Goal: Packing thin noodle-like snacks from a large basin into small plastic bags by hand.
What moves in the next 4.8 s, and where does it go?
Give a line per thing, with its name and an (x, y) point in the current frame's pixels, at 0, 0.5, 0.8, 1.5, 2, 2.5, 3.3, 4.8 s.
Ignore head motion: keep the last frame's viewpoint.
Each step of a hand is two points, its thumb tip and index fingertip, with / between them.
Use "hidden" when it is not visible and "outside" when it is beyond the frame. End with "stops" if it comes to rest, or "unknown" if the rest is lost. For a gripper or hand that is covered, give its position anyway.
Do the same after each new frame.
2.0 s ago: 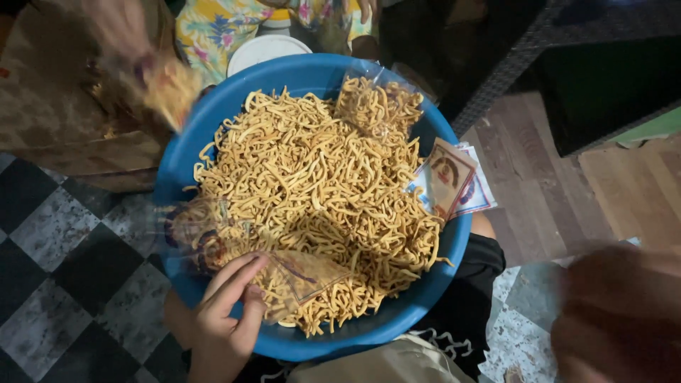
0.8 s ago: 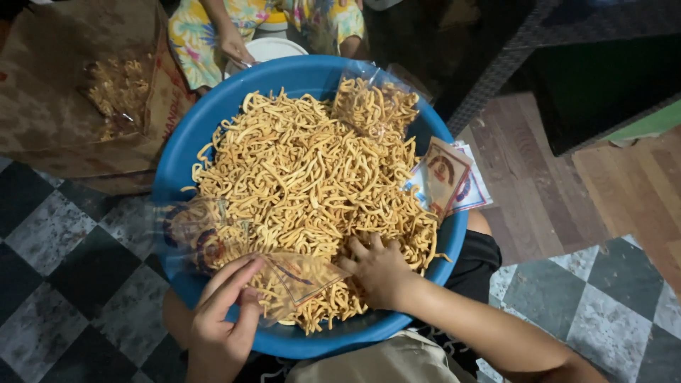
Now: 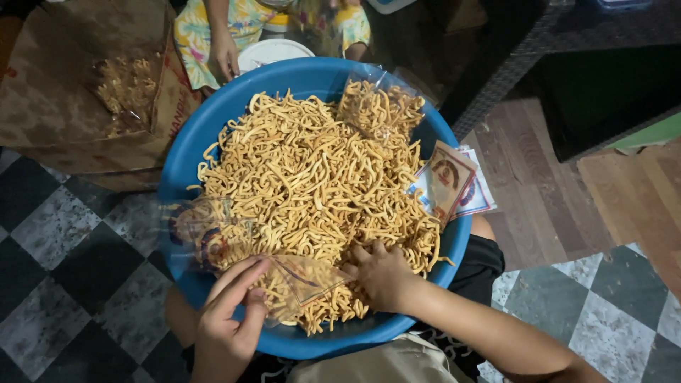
clear printed plastic bag: (299, 281) (298, 283) (305, 283) (292, 284) (289, 283) (293, 277) (314, 223) (343, 224)
handful of noodle snacks: hidden hidden hidden hidden hidden (360, 247) (352, 180) (373, 206)
left hand: (259, 301)/(267, 268) (259, 302)/(266, 269) (265, 299)/(273, 266) (253, 303)/(260, 267) (253, 302)/(260, 268) (255, 292)/(260, 259) (303, 239)/(306, 207) (337, 246)/(330, 220)
right hand: (356, 291)/(337, 264) (365, 318)/(343, 265) (356, 300)/(342, 262) (349, 285)/(335, 261) (347, 285)/(342, 263) (352, 274)/(346, 256) (339, 240)/(338, 204) (365, 224)/(351, 196)

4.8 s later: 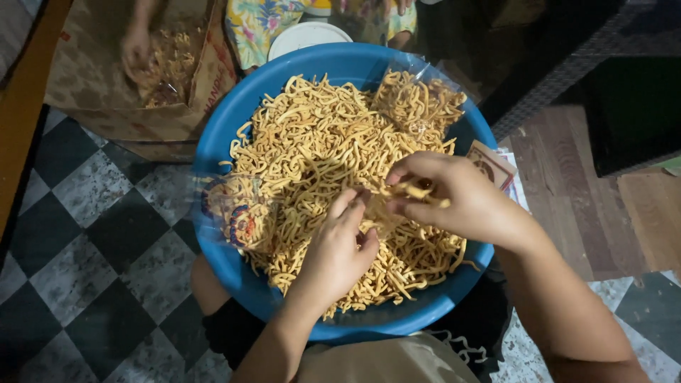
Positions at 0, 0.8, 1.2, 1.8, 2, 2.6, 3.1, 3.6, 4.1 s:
clear printed plastic bag: (378, 211) (364, 216) (350, 227) (338, 231) (336, 229) (331, 232) stops
left hand: (370, 231)/(365, 205) (350, 232)/(354, 197) (332, 236)/(337, 198) (314, 244)/(319, 205) (316, 244)/(322, 204) (314, 245)/(320, 205) (312, 248)/(317, 207) stops
right hand: (402, 211)/(391, 182) (417, 204)/(400, 189) (357, 269)/(348, 209) (368, 255)/(356, 214) (367, 258)/(355, 216) (652, 32)/(639, 35) (611, 78)/(612, 70) (378, 268)/(355, 212) (367, 263)/(351, 211)

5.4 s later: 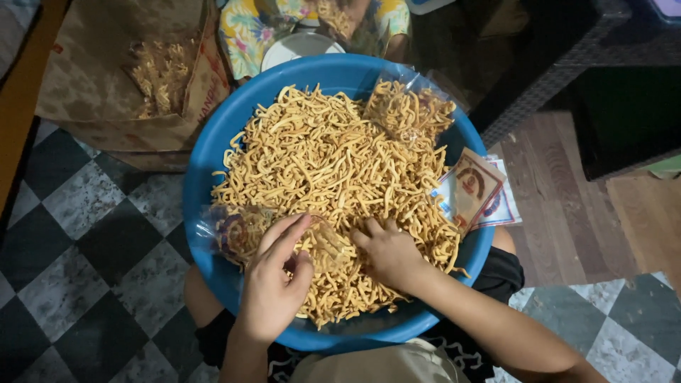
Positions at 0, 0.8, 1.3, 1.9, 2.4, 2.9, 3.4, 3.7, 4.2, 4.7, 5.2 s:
clear printed plastic bag: (330, 247) (327, 248) (356, 238) (362, 240) (350, 237) (337, 234) (354, 237) (362, 238) (363, 247) (380, 248) (381, 252)
handful of noodle snacks: (377, 228) (425, 214) (411, 241) (400, 232) (441, 238) hidden hidden hidden hidden hidden hidden
left hand: (304, 260)/(308, 219) (309, 261)/(309, 219) (354, 268)/(345, 223) (354, 267)/(341, 219) (346, 266)/(336, 214) (326, 254)/(327, 209) (335, 259)/(339, 210) (348, 249)/(342, 210) (343, 258)/(370, 220) (379, 250)/(393, 209) (374, 253)/(387, 214)
right hand: (362, 259)/(353, 229) (423, 222)/(403, 196) (400, 215)/(374, 217) (395, 206)/(375, 208) (414, 213)/(395, 202) (355, 255)/(352, 242) (362, 267)/(376, 248) (381, 240)/(385, 245) (400, 224)/(396, 223) (407, 229)/(399, 223) (393, 226)/(395, 218)

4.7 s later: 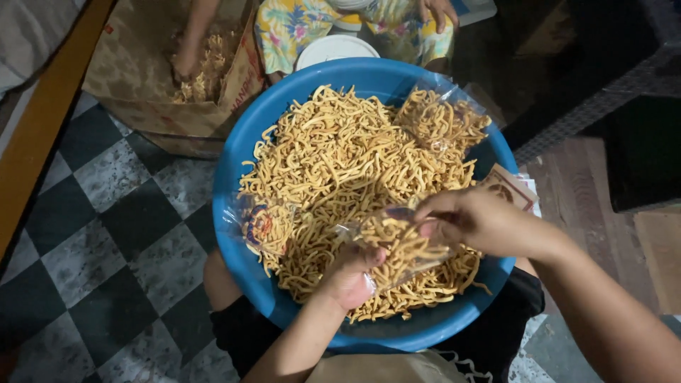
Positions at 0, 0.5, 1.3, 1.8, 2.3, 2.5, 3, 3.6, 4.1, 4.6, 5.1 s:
clear printed plastic bag: (398, 248) (397, 252) (367, 225) (385, 242) (383, 247) (370, 238) (375, 251) (384, 258) (399, 155) (389, 100) (406, 98)
clear printed plastic bag: (504, 189) (504, 189) (504, 189) (504, 189) (504, 189) (504, 189) (504, 189) (504, 189) (498, 195) (495, 199) (492, 201)
left hand: (399, 248)/(415, 211) (391, 252)/(406, 215) (358, 246)/(377, 202) (381, 258)/(398, 216) (365, 262)/(404, 211) (353, 256)/(386, 206) (367, 248)/(398, 218) (378, 262)/(401, 229) (353, 233)/(362, 211) (353, 248)/(363, 228) (359, 247)/(368, 230)
right hand: (426, 231)/(419, 226) (414, 227)/(416, 219) (465, 220)/(454, 208) (422, 240)/(400, 215) (458, 215)/(447, 212) (511, 205)/(491, 191) (417, 275)/(416, 261) (416, 264)/(429, 277) (428, 166)/(426, 170) (405, 92)/(407, 82) (501, 197)/(520, 171)

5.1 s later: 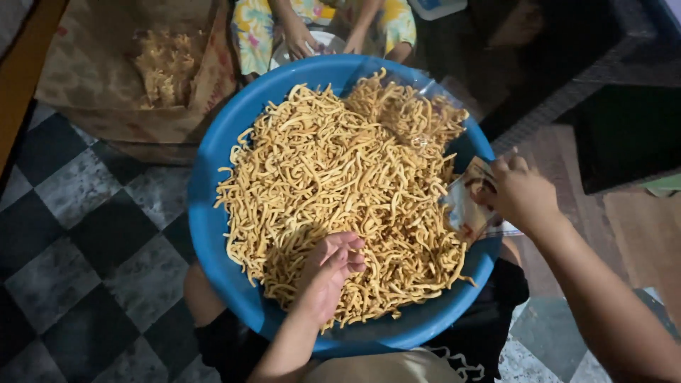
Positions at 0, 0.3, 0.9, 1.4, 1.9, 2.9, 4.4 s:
clear printed plastic bag: (477, 198) (482, 200) (433, 291) (424, 285) (326, 239) (320, 257) (297, 260)
left hand: (345, 254)/(355, 235) (348, 255)/(356, 238) (394, 271)/(397, 267) (378, 282)/(391, 276) (288, 232)/(286, 214) (288, 246)/(295, 227) (263, 254)/(273, 226)
right hand: (485, 193)/(502, 165) (501, 174)/(508, 172) (414, 272)/(417, 270) (426, 267)/(432, 276) (349, 316)/(342, 255) (346, 320)/(328, 257) (382, 280)/(354, 245)

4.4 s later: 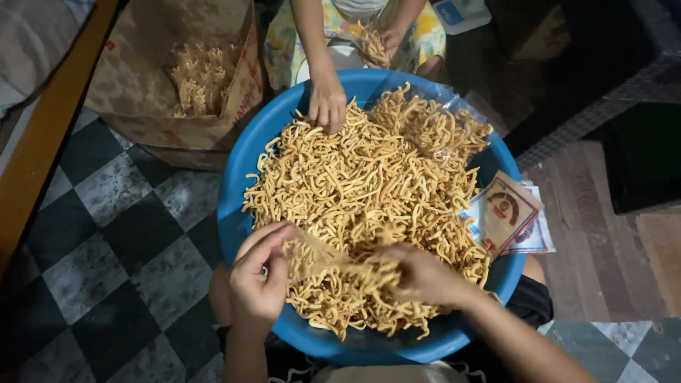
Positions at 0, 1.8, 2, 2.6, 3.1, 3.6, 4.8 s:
clear printed plastic bag: (316, 259) (308, 248) (309, 248) (313, 245) (312, 250) (309, 245) (378, 231)
handful of noodle snacks: hidden hidden hidden hidden (380, 237) (399, 223) (421, 237)
left hand: (280, 256)/(291, 229) (283, 253)/(292, 222) (284, 253)/(293, 224) (284, 253)/(296, 221) (286, 256)/(298, 225) (283, 253)/(288, 221) (363, 250)/(363, 216)

